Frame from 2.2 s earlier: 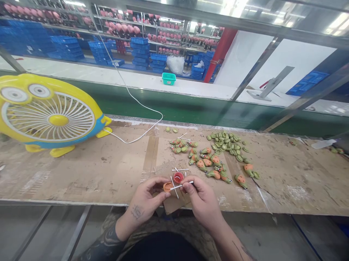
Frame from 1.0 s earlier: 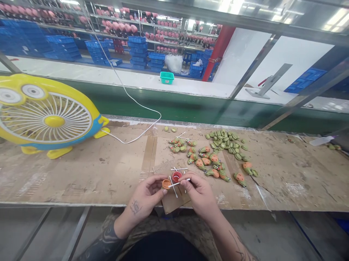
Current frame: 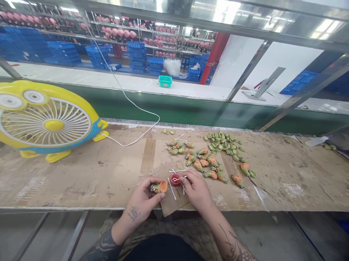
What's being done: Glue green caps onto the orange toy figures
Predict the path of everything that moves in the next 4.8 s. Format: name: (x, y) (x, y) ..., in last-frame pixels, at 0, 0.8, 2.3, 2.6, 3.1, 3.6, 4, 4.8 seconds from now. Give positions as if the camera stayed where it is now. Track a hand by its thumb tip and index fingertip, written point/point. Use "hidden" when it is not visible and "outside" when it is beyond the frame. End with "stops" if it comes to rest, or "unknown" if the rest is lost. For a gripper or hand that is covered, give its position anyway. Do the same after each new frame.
orange toy figure with open end: (160, 187) (161, 190) (161, 191) (162, 192) (163, 195) (161, 192) (162, 193) (163, 194)
white cotton swab: (181, 178) (177, 184) (179, 186) (179, 187) (177, 190) (180, 178) (182, 178) (184, 176)
left hand: (165, 192)/(162, 183) (168, 195)/(164, 185) (164, 196)/(163, 187) (163, 194)/(164, 183) (160, 189)/(165, 181) (159, 187)/(161, 180) (160, 187)/(162, 180) (162, 188)/(166, 183)
right hand: (182, 176)/(178, 180) (178, 182)/(174, 189) (181, 182)/(178, 189) (181, 182)/(178, 189) (179, 185)/(177, 193) (181, 176)/(178, 180) (183, 175)/(180, 180) (185, 174)/(181, 179)

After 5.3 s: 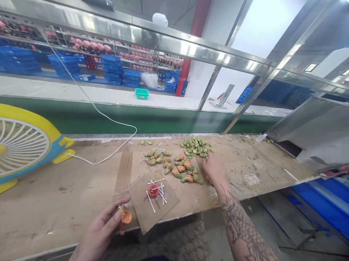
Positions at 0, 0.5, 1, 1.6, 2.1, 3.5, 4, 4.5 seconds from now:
orange toy figure with open end: (125, 215) (133, 214) (140, 219) (151, 228) (159, 232) (147, 232) (119, 203) (121, 169)
green cap: hidden hidden (192, 193) (183, 213) (170, 232) (141, 233) (115, 203) (117, 169)
left hand: (123, 206)/(129, 200) (131, 208)/(136, 199) (138, 214)/(142, 204) (150, 238)/(150, 217) (164, 252)/(158, 230) (147, 232)/(151, 221) (119, 198)/(122, 195) (119, 164)/(119, 165)
right hand: (200, 157)/(202, 154) (200, 159)/(202, 158) (197, 200)/(193, 191) (181, 219)/(181, 210) (172, 240)/(170, 226) (184, 219)/(181, 204) (212, 192)/(212, 182) (205, 180)/(205, 169)

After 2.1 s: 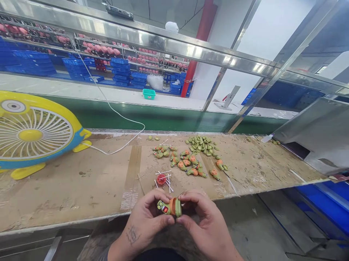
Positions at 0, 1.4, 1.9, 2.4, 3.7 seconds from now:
orange toy figure with open end: (169, 207) (159, 204) (134, 182) (133, 157) hidden
green cap: (178, 207) (155, 204) (131, 182) (130, 157) hidden
left hand: (174, 220)/(168, 206) (160, 203)/(162, 197) (135, 177)/(136, 177) (131, 153)/(131, 155) (168, 153)/(168, 151)
right hand: (180, 216)/(179, 203) (190, 199)/(188, 186) (215, 185)/(215, 177) (209, 175)/(209, 165) (186, 163)/(184, 157)

